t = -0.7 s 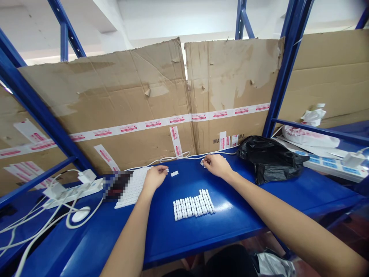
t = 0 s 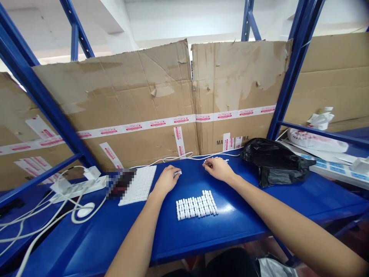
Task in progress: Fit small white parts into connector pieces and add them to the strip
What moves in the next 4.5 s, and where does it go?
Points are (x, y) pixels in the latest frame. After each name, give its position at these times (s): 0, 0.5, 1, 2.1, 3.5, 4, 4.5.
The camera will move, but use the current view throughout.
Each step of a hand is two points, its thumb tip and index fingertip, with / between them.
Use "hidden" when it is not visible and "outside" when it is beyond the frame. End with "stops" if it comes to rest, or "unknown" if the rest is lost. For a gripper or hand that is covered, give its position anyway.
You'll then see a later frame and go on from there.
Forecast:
short white connector strip: (178, 173) (177, 175) (178, 174) (178, 174) (171, 174) (170, 173) (168, 173)
left hand: (179, 173)/(182, 171) (178, 175)/(182, 174) (169, 176)/(176, 170) (179, 169)/(181, 170) (174, 176)/(175, 167) (186, 168)/(186, 163) (193, 168)/(195, 167)
right hand: (205, 165)/(205, 168) (204, 167)/(205, 170) (204, 167)/(205, 170) (203, 168)/(206, 171) (199, 184)/(199, 181) (198, 186)/(198, 181) (194, 171)/(191, 160)

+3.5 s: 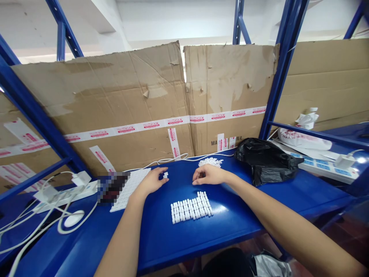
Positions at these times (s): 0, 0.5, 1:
left hand: (169, 178)/(169, 169) (180, 170)/(180, 165) (187, 170)/(190, 168)
right hand: (194, 185)/(194, 183) (193, 187)/(193, 182) (189, 173)/(185, 162)

